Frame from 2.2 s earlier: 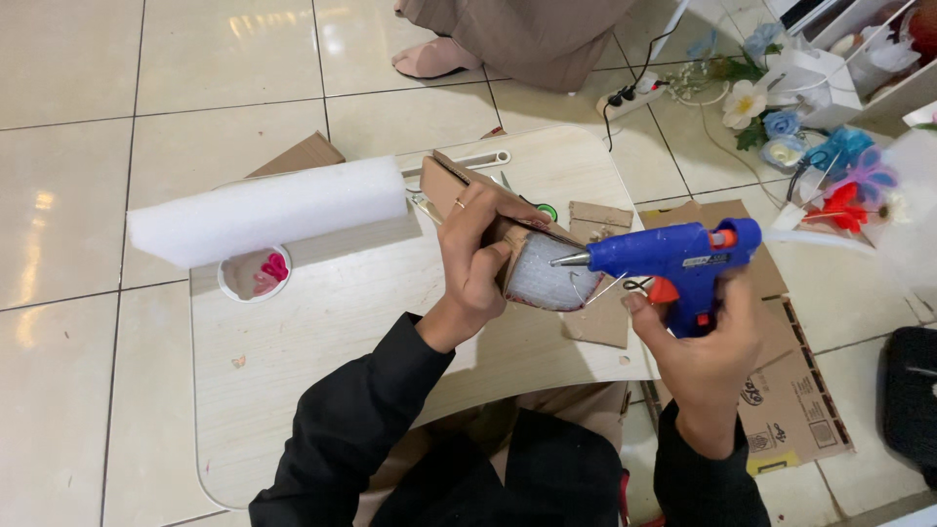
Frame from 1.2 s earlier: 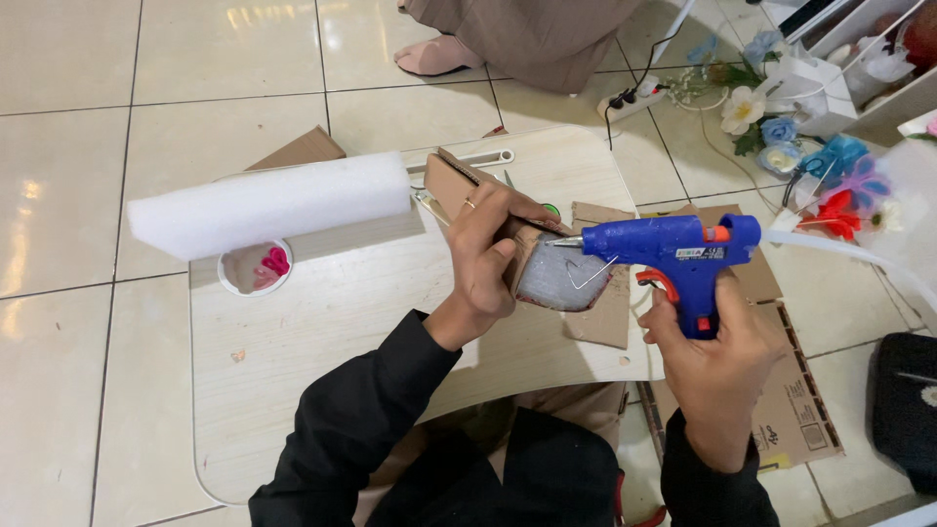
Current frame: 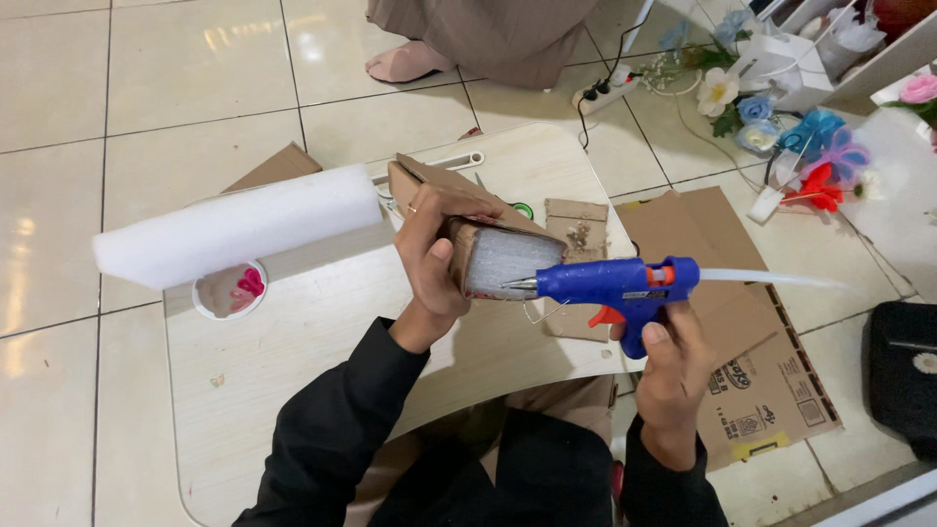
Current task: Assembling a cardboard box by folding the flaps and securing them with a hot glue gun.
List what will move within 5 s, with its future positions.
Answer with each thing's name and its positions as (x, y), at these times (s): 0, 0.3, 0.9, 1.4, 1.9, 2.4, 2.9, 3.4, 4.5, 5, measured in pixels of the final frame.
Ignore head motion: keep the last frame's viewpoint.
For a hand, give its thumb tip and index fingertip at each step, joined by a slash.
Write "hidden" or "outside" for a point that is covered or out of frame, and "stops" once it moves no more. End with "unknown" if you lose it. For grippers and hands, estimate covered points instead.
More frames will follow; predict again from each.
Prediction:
cardboard box with white foam core: (468, 224) (473, 220) (458, 306) (510, 289) (462, 325) (362, 322) (384, 331) (378, 332) stops
blue hot glue gun: (621, 288) (632, 293) (680, 288) (695, 298) (684, 289) (625, 260) (609, 278) (589, 290) (588, 294) (575, 307)
left hand: (440, 246)/(494, 213) (401, 250)/(463, 211) (402, 460)/(464, 375) (521, 323)/(543, 269) (567, 303)/(539, 285) (434, 201)/(455, 243) (458, 250)/(474, 288) (472, 255)/(477, 304) (468, 261)/(470, 296) (467, 259)/(473, 293)
right hand: (653, 324)/(635, 287) (662, 327)/(652, 291) (704, 314)/(686, 276) (722, 321)/(694, 289) (706, 320)/(691, 282) (647, 318)/(636, 272) (594, 325)/(617, 313) (574, 330)/(600, 316) (570, 332)/(597, 331) (554, 333)/(590, 319)

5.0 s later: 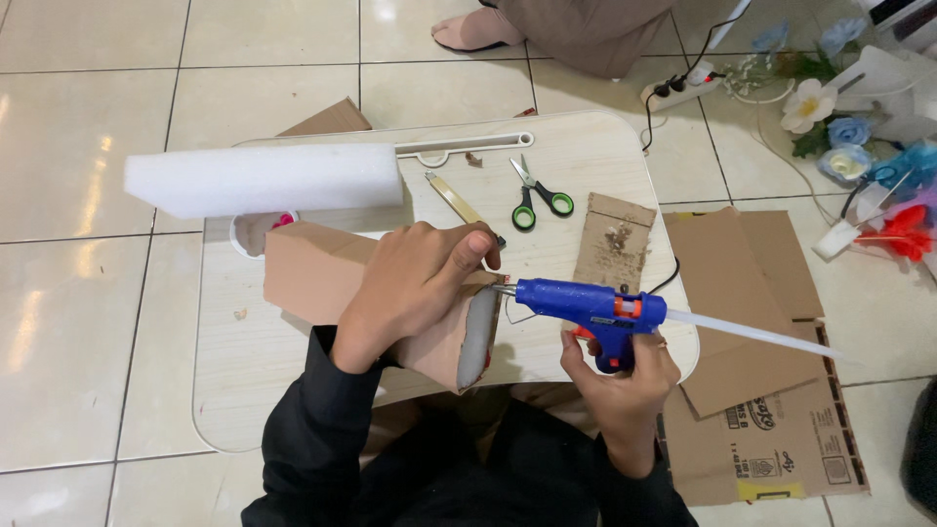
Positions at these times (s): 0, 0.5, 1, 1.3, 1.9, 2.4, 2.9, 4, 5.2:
cardboard box with white foam core: (381, 299) (381, 298) (381, 296) (381, 296) (378, 296) (418, 304) stops
blue hot glue gun: (594, 310) (584, 310) (588, 318) (591, 313) (652, 298) (607, 303) stops
left hand: (485, 239)/(489, 277) (489, 241)/(489, 276) (494, 242)/(485, 272) (493, 243)/(486, 274) (479, 243)/(472, 278) (444, 292)/(488, 265) (421, 287)/(467, 297) (471, 320)/(474, 313) (451, 314)/(429, 319)
right hand: (567, 333)/(608, 326) (576, 321)/(607, 291) (587, 332)/(618, 299) (590, 331)/(616, 302) (625, 327)/(661, 312) (601, 321)/(626, 292) (593, 319)/(624, 304) (451, 382)/(520, 305) (448, 386)/(513, 297)

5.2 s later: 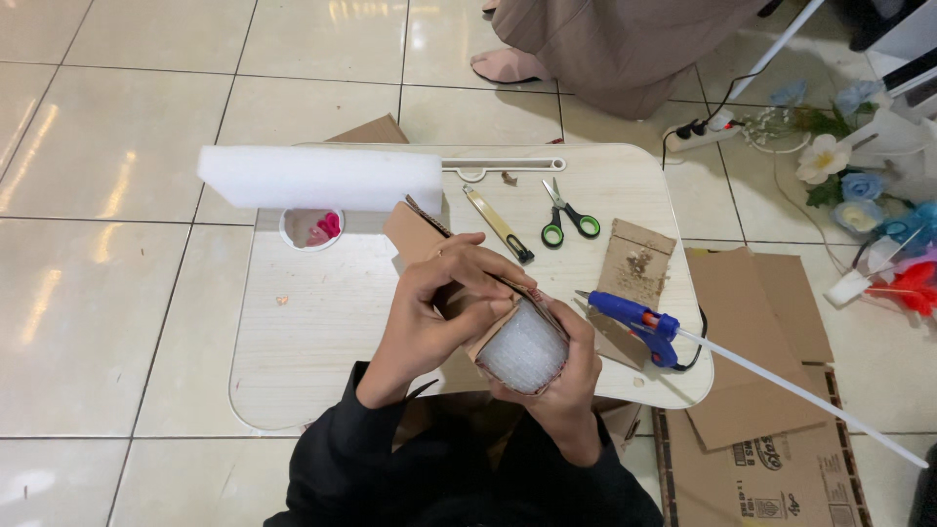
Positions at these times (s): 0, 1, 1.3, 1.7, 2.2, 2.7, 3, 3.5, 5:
cardboard box with white foam core: (477, 293) (554, 277) (543, 237) (514, 212) (508, 212) (505, 213) (504, 214) (507, 214) (511, 214)
left hand: (513, 301)/(494, 303) (568, 329)/(593, 315) (571, 313)/(584, 268) (511, 282)/(530, 219) (505, 278)/(512, 238) (495, 274)/(499, 240) (494, 291)/(500, 241) (505, 273)/(502, 245) (521, 282)/(515, 256)
right hand: (486, 378)/(552, 302) (543, 362)/(620, 309) (529, 302)/(600, 266) (492, 278)/(552, 251) (483, 292)/(531, 263) (478, 291)/(520, 267) (477, 295)/(523, 266) (483, 289)/(525, 267) (499, 285)/(533, 271)

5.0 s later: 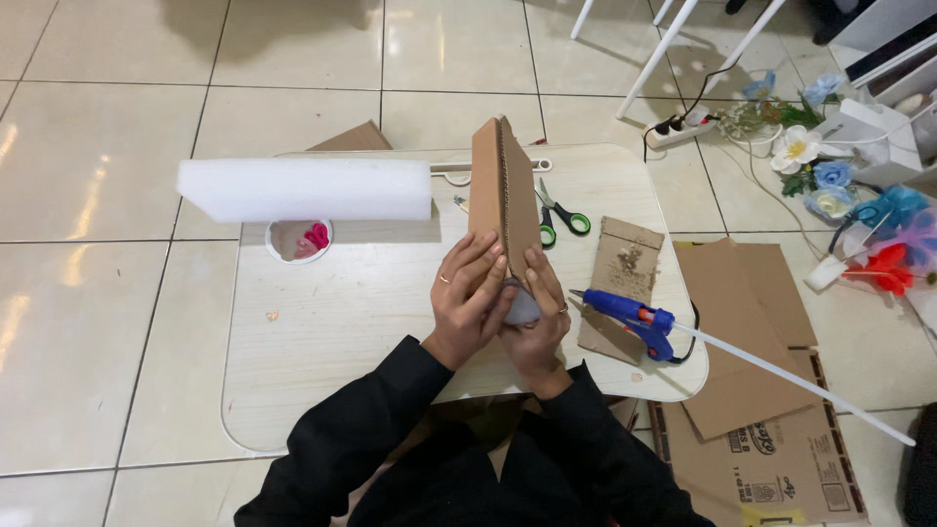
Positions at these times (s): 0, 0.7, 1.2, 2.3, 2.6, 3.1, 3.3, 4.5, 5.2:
cardboard box with white foam core: (504, 217) (495, 219) (514, 196) (489, 185) (501, 181) (480, 163) (491, 167) stops
blue hot glue gun: (632, 316) (632, 316) (632, 316) (632, 316) (632, 316) (632, 316) (631, 314) (730, 310) (724, 302)
left hand: (517, 284)/(510, 259) (502, 297)/(499, 266) (474, 253)/(470, 189) (477, 251)/(445, 192) (485, 238)/(456, 192) (467, 231)/(446, 186) (480, 233)/(452, 181) (477, 221)/(454, 180) (476, 217)/(454, 179)
right hand: (494, 288)/(528, 273) (488, 294)/(513, 270) (474, 296)/(498, 276) (514, 266)/(541, 219) (512, 268)/(545, 218) (615, 349)/(676, 336) (615, 323)/(637, 310) (691, 323)/(695, 315) (680, 324)/(683, 310)

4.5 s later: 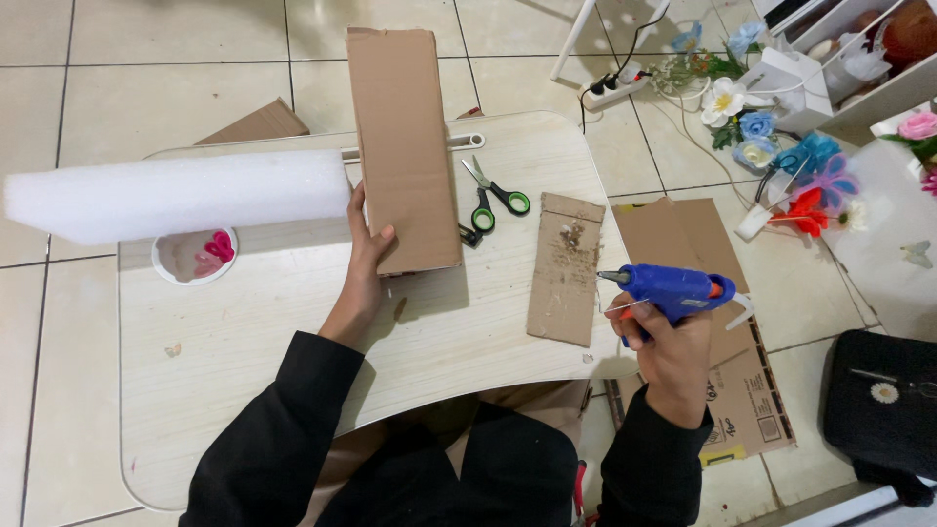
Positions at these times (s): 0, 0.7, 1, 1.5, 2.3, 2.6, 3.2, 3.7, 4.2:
blue hot glue gun: (674, 290) (668, 284) (667, 271) (655, 251) (580, 269) (564, 223) (580, 218) (563, 238) (566, 233)
right hand: (636, 306)/(639, 296) (625, 311)/(628, 295) (621, 303)/(620, 293) (656, 335)/(613, 264) (590, 358)/(562, 280) (569, 301)/(556, 238) (568, 278)/(577, 218) (562, 295)/(556, 231) (569, 296)/(563, 236)

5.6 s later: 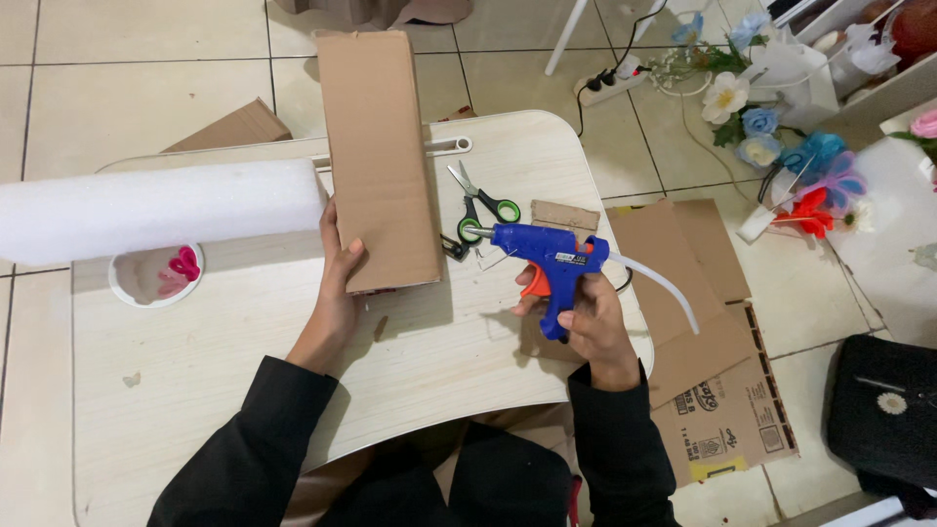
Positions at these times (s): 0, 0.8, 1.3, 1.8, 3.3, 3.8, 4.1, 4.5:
cardboard box with white foam core: (378, 162) (380, 160) (382, 157) (380, 156) (387, 182) (386, 175) stops
right hand: (557, 319)/(554, 259) (563, 319)/(556, 255) (559, 315)/(557, 253) (556, 306)/(558, 250) (556, 302)/(544, 247) (546, 302)/(536, 251) (546, 300)/(532, 256) (545, 308)/(546, 250)

